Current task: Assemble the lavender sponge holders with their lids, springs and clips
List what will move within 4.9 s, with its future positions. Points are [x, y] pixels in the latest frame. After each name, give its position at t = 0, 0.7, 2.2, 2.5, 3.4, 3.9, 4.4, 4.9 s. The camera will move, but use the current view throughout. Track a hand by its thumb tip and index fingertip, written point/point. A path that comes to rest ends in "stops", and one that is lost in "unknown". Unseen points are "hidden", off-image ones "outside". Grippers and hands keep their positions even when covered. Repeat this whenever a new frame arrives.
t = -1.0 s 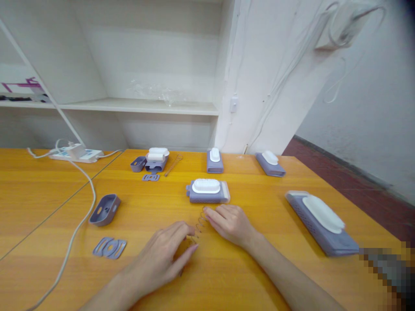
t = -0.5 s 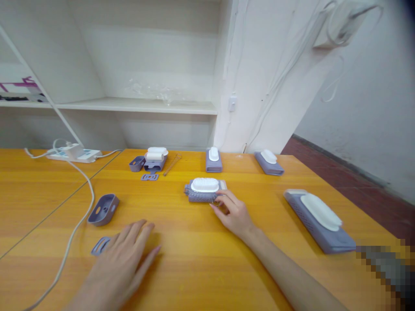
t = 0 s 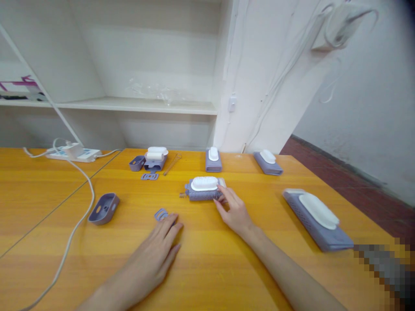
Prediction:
metal coil spring: [201, 195] [212, 187] [237, 183] [236, 188] [230, 204] [229, 213] stops
flat lavender slotted clip plate: [163, 217] [193, 192] [200, 201] [202, 197] [208, 199] stops
lavender holder with white top: [205, 188] [208, 181] [209, 176] stops
left hand: [176, 246]/[183, 227] [207, 204]/[212, 200] [207, 201]/[197, 199] [201, 198]/[202, 193] [208, 205]/[208, 189] [209, 203]/[209, 194] [208, 203]/[209, 192] [206, 198]/[204, 188]
right hand: [219, 201]/[216, 188] [222, 196]/[222, 181] [219, 194]/[227, 179] [217, 197]/[223, 184] [214, 205]/[212, 197] [214, 207]/[209, 197] [214, 207]/[211, 194] [213, 209]/[209, 197]

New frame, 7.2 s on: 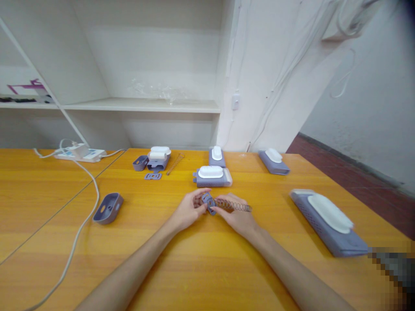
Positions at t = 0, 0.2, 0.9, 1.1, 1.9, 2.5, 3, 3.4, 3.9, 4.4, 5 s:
metal coil spring: [231, 205] [230, 207] [229, 200] [229, 204] [213, 202] [196, 214] [209, 200] [218, 198] [223, 196] [225, 196] [226, 195]
right hand: [214, 208]/[215, 201] [214, 210]/[212, 200] [214, 209]/[215, 201] [214, 210]/[216, 203] [217, 201]/[216, 202] [218, 199]/[215, 202] [215, 208]/[211, 199] stops

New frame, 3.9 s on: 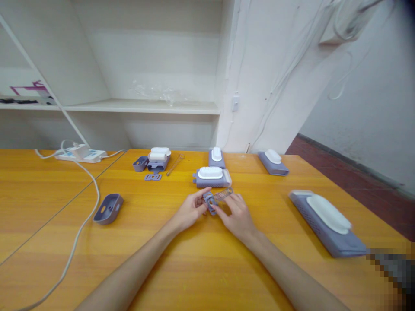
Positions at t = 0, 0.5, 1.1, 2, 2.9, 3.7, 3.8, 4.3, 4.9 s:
metal coil spring: [222, 196] [225, 196] [225, 195] [202, 200] [213, 194] [205, 196] [205, 205] [218, 185] [218, 181]
right hand: [215, 206]/[216, 200] [216, 205]/[217, 201] [216, 206]/[217, 201] [216, 201]/[214, 203] [215, 202]/[215, 197] [216, 200]/[213, 193] [216, 199]/[213, 194] [210, 209]/[210, 194] [214, 203]/[215, 192]

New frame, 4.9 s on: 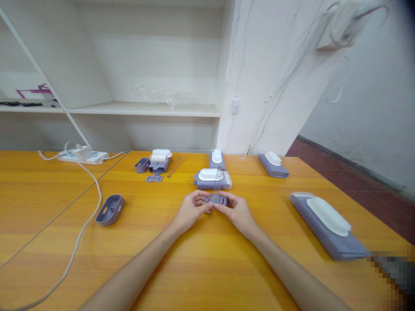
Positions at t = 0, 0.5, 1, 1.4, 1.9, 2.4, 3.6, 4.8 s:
metal coil spring: [219, 183] [216, 184] [198, 191] [200, 195] [213, 184] [218, 183] [204, 189] [207, 192]
left hand: [215, 205]/[210, 198] [217, 206]/[212, 198] [215, 203]/[213, 199] [215, 203]/[212, 198] [215, 202]/[203, 186] [217, 206]/[205, 186] [215, 205]/[214, 197] [215, 208]/[216, 201]
right hand: [215, 204]/[215, 194] [215, 205]/[215, 194] [213, 207]/[213, 196] [214, 206]/[215, 198] [216, 202]/[216, 196] [216, 202]/[216, 196] [213, 208]/[213, 197] [214, 212]/[211, 203]

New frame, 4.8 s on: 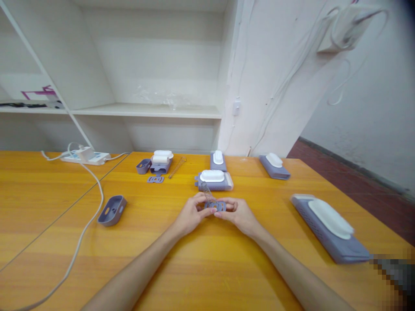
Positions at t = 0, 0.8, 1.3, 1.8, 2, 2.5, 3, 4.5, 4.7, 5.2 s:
metal coil spring: [208, 194] [216, 192] [222, 216] [218, 194] [219, 187] [218, 186] [215, 183] [228, 194] [233, 192] [234, 190]
flat lavender slotted clip plate: [215, 206] [217, 202] [216, 204] [215, 206] [214, 206] [216, 204] [218, 201] [223, 191] [232, 180] [236, 177]
left hand: [216, 210]/[218, 202] [217, 210]/[216, 195] [214, 205]/[215, 196] [213, 201]/[213, 198] [212, 200]/[213, 198] [211, 197]/[214, 200] [215, 205]/[212, 201] [195, 187]/[197, 196] [194, 190]/[192, 195] [177, 216]/[178, 210]
right hand: [216, 214]/[212, 204] [220, 209]/[217, 198] [218, 210]/[215, 199] [216, 209]/[212, 202] [217, 205]/[212, 201] [217, 211]/[216, 196] [222, 205]/[219, 195] [229, 198]/[228, 193] [228, 197]/[228, 196] [228, 196]/[229, 197]

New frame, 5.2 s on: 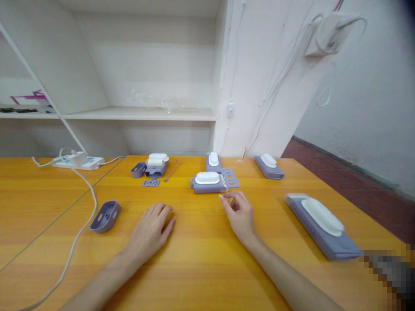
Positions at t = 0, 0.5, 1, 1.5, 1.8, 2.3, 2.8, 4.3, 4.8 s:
metal coil spring: [229, 191] [231, 188] [234, 187] [237, 187] [233, 188] [231, 189] [220, 196] [215, 205] [203, 189]
flat lavender slotted clip plate: [230, 179] [236, 175] [242, 174] [250, 176] [240, 178] [240, 179] [223, 185] [216, 198] [220, 183]
lavender oval hollow lid: [105, 217] [112, 211] [192, 208] [209, 207] [212, 210] [212, 211] [212, 211] [211, 211] [183, 199]
left hand: [172, 219]/[174, 213] [122, 220]/[131, 210] [187, 217]/[195, 214] [207, 215]/[205, 198] [210, 218]/[206, 199] [211, 220]/[208, 201] [210, 220]/[209, 201] [212, 219]/[209, 202] [179, 185]/[188, 185]
right hand: [223, 198]/[224, 199] [223, 197]/[224, 199] [222, 197]/[223, 192] [227, 196]/[229, 185] [225, 198]/[230, 192] [222, 201]/[226, 194] [216, 207]/[217, 199] [212, 211]/[212, 202] [228, 205]/[220, 204]

